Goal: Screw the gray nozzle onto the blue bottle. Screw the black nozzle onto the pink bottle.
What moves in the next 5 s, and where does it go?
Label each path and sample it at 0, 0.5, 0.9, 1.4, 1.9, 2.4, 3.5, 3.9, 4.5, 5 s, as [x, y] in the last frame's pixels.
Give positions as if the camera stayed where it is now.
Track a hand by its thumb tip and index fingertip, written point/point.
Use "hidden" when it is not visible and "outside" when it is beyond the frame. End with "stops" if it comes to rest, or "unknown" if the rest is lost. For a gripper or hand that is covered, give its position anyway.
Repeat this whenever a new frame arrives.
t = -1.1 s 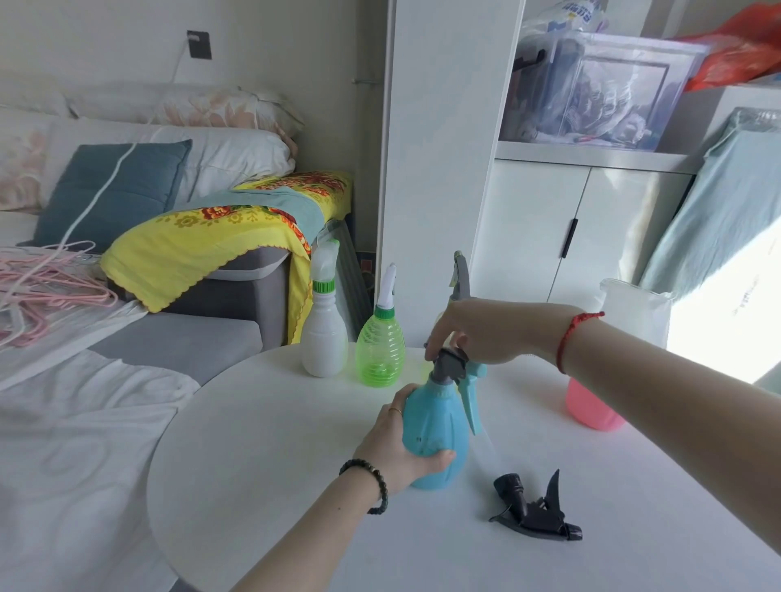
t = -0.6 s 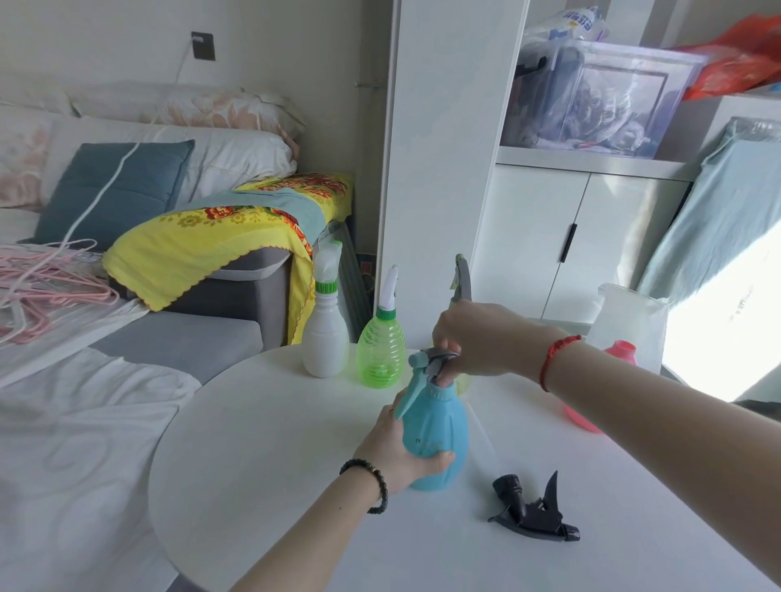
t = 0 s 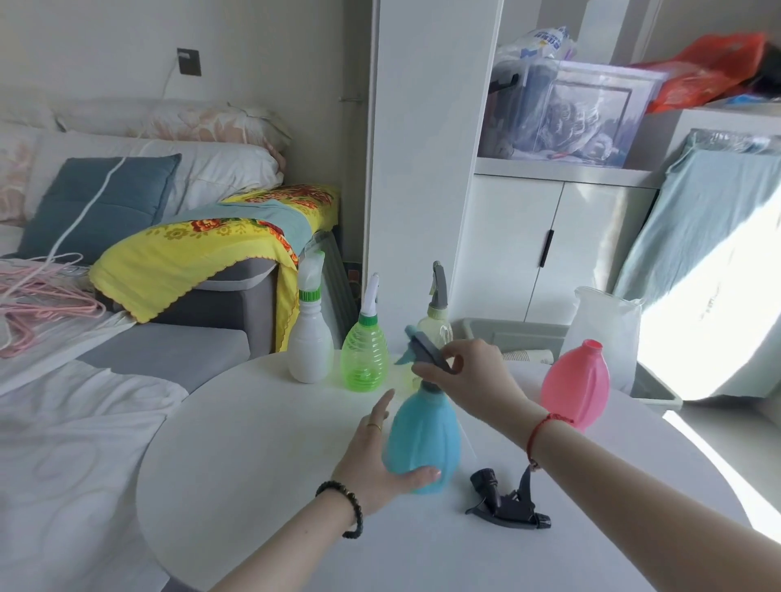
blue spray bottle: [423, 439] [469, 404] [515, 353] [510, 353] [496, 362] stops
gray nozzle with teal trigger: [425, 352] [480, 333] [518, 296] [511, 301] stops
pink spray bottle: [575, 386] [575, 386] [575, 386] [575, 386] [546, 353] [395, 435] stops
black spray nozzle: [508, 504] [508, 504] [508, 504] [508, 504] [508, 504] [483, 495] [458, 299] [432, 333] [413, 376] [412, 380]
left hand: [440, 475]/[393, 388] [493, 429]/[452, 363] [526, 376]/[496, 330] [521, 389]/[481, 336] [507, 413]/[461, 337] [423, 467]/[386, 396] [425, 470]/[391, 401] stops
right hand: [411, 362]/[432, 373] [460, 406]/[469, 367] [509, 352]/[512, 328] [554, 347]/[592, 309] [519, 358]/[564, 322] [471, 531]/[460, 452] [432, 281]/[446, 305] [413, 339]/[422, 337] [393, 367]/[422, 364] [414, 355]/[377, 359]

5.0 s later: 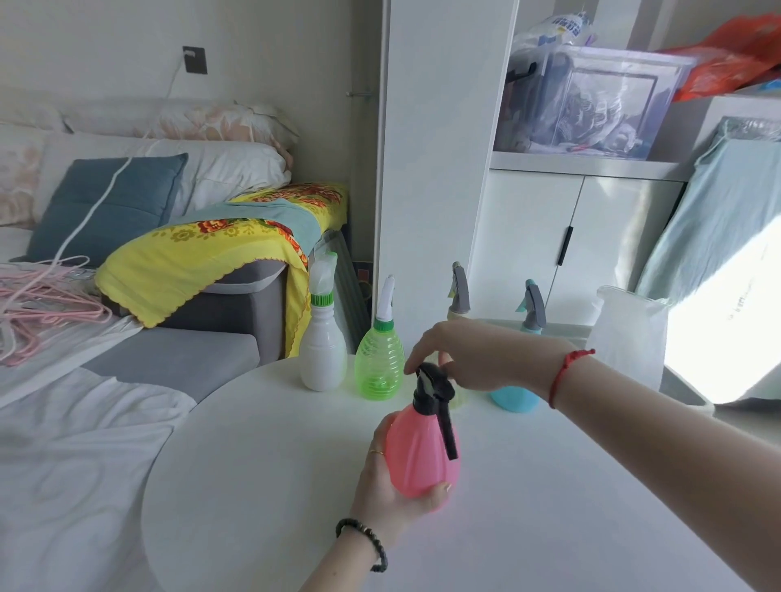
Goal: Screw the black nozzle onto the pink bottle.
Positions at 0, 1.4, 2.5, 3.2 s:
pink spray bottle: [421, 454] [424, 455] [434, 473] [527, 495]
black spray nozzle: [434, 393] [441, 393] [438, 415] [533, 399]
left hand: [454, 491]/[410, 415] [453, 491]/[411, 415] [460, 507]/[425, 428] [529, 522]/[495, 446]
right hand: [438, 366]/[397, 370] [425, 371]/[414, 368] [434, 379]/[432, 378] [527, 528]/[539, 428]

